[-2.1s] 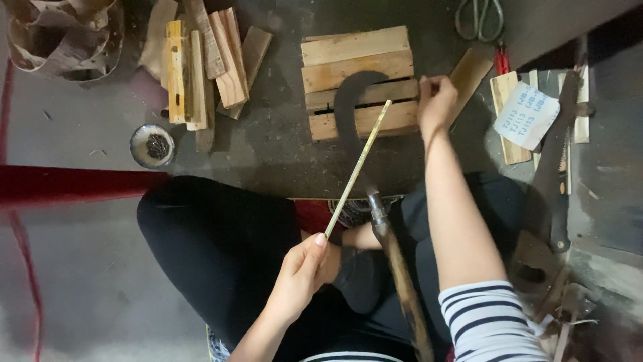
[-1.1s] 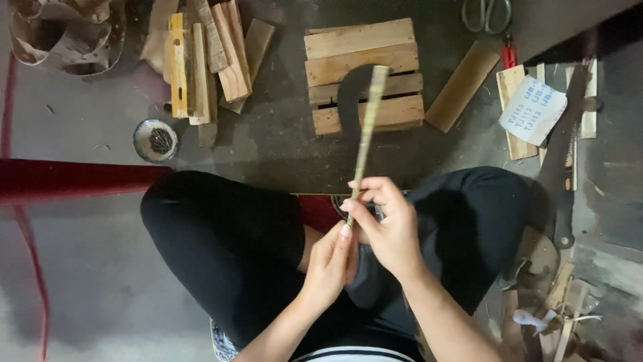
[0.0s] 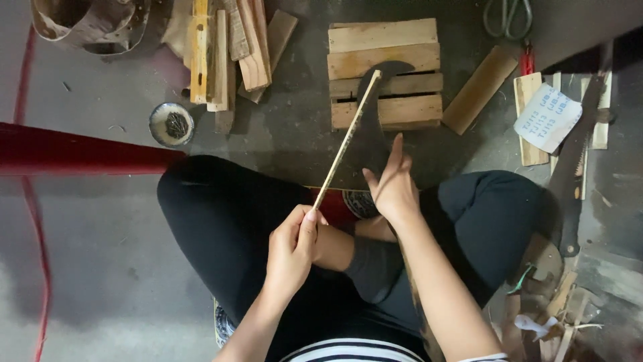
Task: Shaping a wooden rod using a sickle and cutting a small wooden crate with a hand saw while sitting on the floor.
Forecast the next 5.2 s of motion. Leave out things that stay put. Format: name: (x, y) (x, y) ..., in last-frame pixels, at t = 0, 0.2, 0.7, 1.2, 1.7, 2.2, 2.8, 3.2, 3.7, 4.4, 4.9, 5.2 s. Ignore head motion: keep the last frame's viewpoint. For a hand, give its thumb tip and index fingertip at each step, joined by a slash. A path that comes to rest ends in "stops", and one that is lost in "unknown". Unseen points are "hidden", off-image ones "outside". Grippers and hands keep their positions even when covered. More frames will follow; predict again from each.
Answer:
thin wooden rod: (345, 144) (342, 142) (363, 142) (382, 157) (364, 180) (335, 159) (401, 208) (495, 110) (493, 63) stops
sickle with wooden handle: (389, 196) (389, 197) (383, 246) (384, 257) (412, 202) (410, 172) (407, 184) (407, 184) (400, 194) (525, 117) (531, 127) (519, 121)
yellow-stained wooden plank: (199, 50) (199, 50) (199, 50) (199, 50) (199, 50) (199, 50) (199, 50) (199, 50) (199, 50) (199, 50) (206, 63) (201, 65)
left hand: (312, 213)/(326, 224) (310, 212)/(323, 224) (324, 215)/(331, 226) (326, 237)/(332, 237) (318, 245)/(323, 244) (301, 227)/(311, 230) (354, 244)/(355, 247) (318, 219)/(302, 173) (243, 212)/(223, 179) (266, 160)/(268, 144) (230, 88)/(200, 79) (218, 95)/(199, 82)
right hand: (367, 172)/(400, 140) (367, 167)/(393, 146) (369, 257)/(380, 226) (353, 256)/(373, 232) (397, 199)/(418, 195) (392, 142)/(400, 161) (414, 210)/(411, 190) (510, 155)/(505, 161) (378, 237)/(412, 194) (528, 166)/(543, 134) (522, 167)/(544, 141) (512, 168)/(531, 139)

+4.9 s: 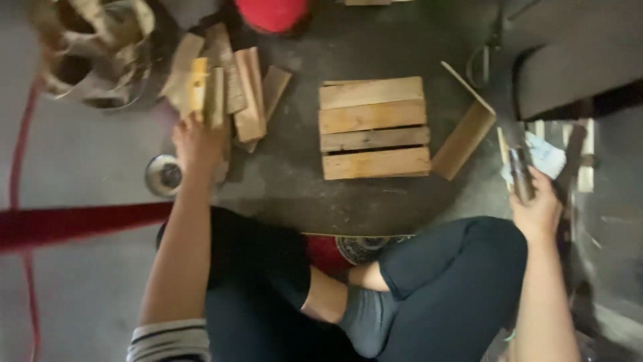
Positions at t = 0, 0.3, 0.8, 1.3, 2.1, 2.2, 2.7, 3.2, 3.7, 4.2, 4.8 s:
sickle with wooden handle: (517, 159) (505, 152) (482, 157) stops
yellow-stained wooden plank: (198, 101) (193, 103) (186, 103) (325, 102) (348, 116) (348, 116) (348, 116) (348, 116) (348, 116) (348, 116) (350, 107)
hand saw with wooden handle: (561, 206) (561, 206) (561, 206) (561, 206) (561, 206) (561, 206) (549, 228) (551, 224) (564, 231) (606, 243) (581, 232)
left hand: (222, 123)/(193, 115) (210, 130)/(191, 118) (184, 139)/(176, 110) (298, 121)/(297, 105) (294, 201)/(287, 173) (260, 219)/(247, 200) (242, 229)/(216, 206) (240, 233)/(217, 209) (239, 245)/(209, 218) (329, 191)/(317, 150) (357, 136)/(351, 103)
right hand: (512, 194)/(532, 170) (503, 194)/(519, 167) (553, 206)/(559, 200) (525, 263)/(534, 262) (517, 263)/(529, 271) (524, 280)/(536, 276) (524, 288)/(527, 293) (508, 310)/(520, 297) (516, 316)/(524, 308) (623, 354)/(612, 345) (558, 356)/(544, 341)

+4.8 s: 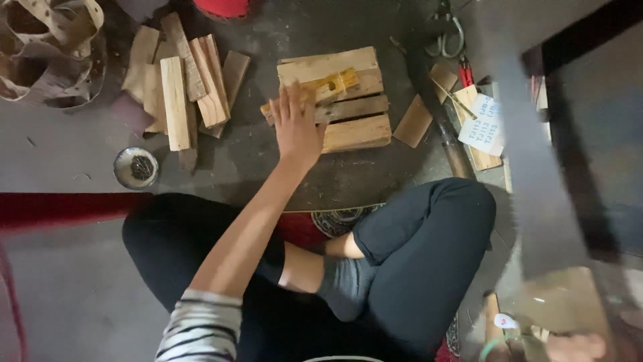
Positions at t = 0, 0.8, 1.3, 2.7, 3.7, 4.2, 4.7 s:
yellow-stained wooden plank: (311, 96) (301, 80) stops
hand saw with wooden handle: (537, 191) (354, 76) (337, 83) (322, 117) (328, 117) stops
left hand: (321, 122)/(311, 91) (312, 87)/(304, 58) (317, 84)/(304, 62) (317, 89)/(303, 61) (316, 89)/(306, 65) stops
right hand: (541, 322)/(528, 308) (373, 229)/(373, 220) (366, 225)/(366, 219) (362, 222)/(362, 221) (359, 208)/(362, 217) (358, 212)/(363, 220) (356, 208)/(358, 227)

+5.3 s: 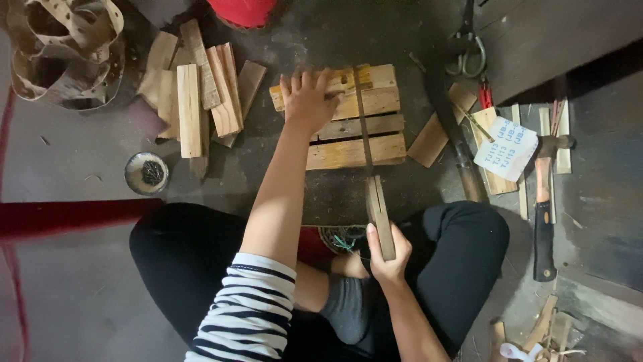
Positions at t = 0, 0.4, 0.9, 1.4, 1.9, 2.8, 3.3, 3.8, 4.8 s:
right hand: (369, 225)/(373, 239) (373, 222)/(375, 243) (374, 227)/(376, 228) (373, 227)/(376, 229) (376, 232)/(378, 232) (373, 228)/(374, 231) (374, 235)/(377, 238) (370, 220)/(372, 220) (367, 220)/(371, 227)

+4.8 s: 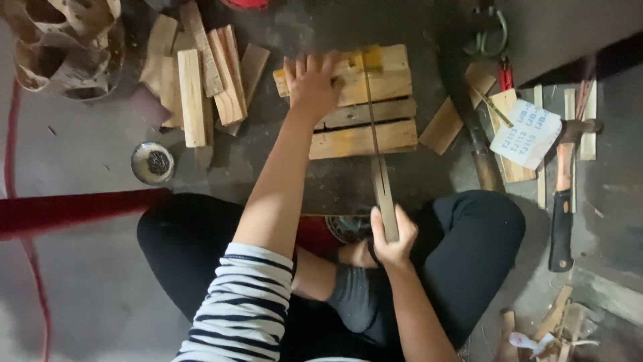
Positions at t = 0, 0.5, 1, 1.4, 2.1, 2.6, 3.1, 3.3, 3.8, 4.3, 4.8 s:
yellow-stained wooden plank: (329, 70) (329, 72) (304, 43) (307, 172) (331, 77) (334, 67) stops
hand saw with wooden handle: (374, 129) (395, 129) (414, 125) (393, 134) (407, 128) (387, 129) (381, 132) (383, 134) (381, 133) (380, 126) (375, 123)
left hand: (339, 80)/(335, 53) (342, 81)/(335, 58) (310, 65)/(296, 44) (273, 154)/(334, 156) (348, 84)/(339, 57) (349, 78)/(341, 42) (353, 77)/(340, 49) (354, 76)/(339, 51) (352, 76)/(341, 56) (350, 74)/(339, 48) (353, 72)/(338, 49)
right hand: (375, 211)/(380, 219) (392, 211)/(389, 228) (404, 215)/(402, 230) (395, 218)/(395, 240) (406, 217)/(402, 237) (393, 220)/(391, 220) (389, 220)/(387, 222) (390, 223)/(388, 224) (388, 218)/(386, 234) (383, 212)/(383, 217) (374, 203)/(379, 214)

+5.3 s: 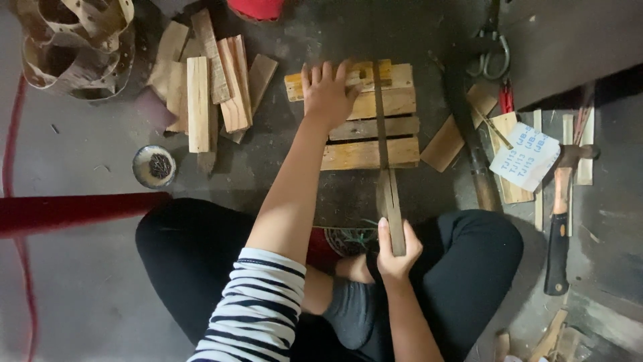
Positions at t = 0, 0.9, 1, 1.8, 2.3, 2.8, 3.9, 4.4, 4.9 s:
yellow-stained wooden plank: (339, 79) (339, 80) (339, 80) (339, 80) (338, 81) (339, 82) (344, 78) (339, 67) (334, 203)
hand saw with wooden handle: (383, 142) (381, 132) (382, 138) (382, 141) (381, 138) (382, 133) (391, 139) (461, 172) (522, 200)
left hand: (357, 85)/(346, 60) (356, 86)/(347, 61) (357, 87)/(344, 61) (355, 84)/(347, 61) (355, 85)/(345, 60) (355, 85)/(346, 62) (359, 88)/(351, 65) (352, 76)/(328, 54) (304, 171)/(356, 173)
right hand: (384, 222)/(386, 231) (381, 211)/(385, 224) (381, 216)/(384, 225) (382, 219)/(386, 232) (381, 217)/(387, 229) (381, 210)/(383, 218) (389, 215)/(388, 233) unknown

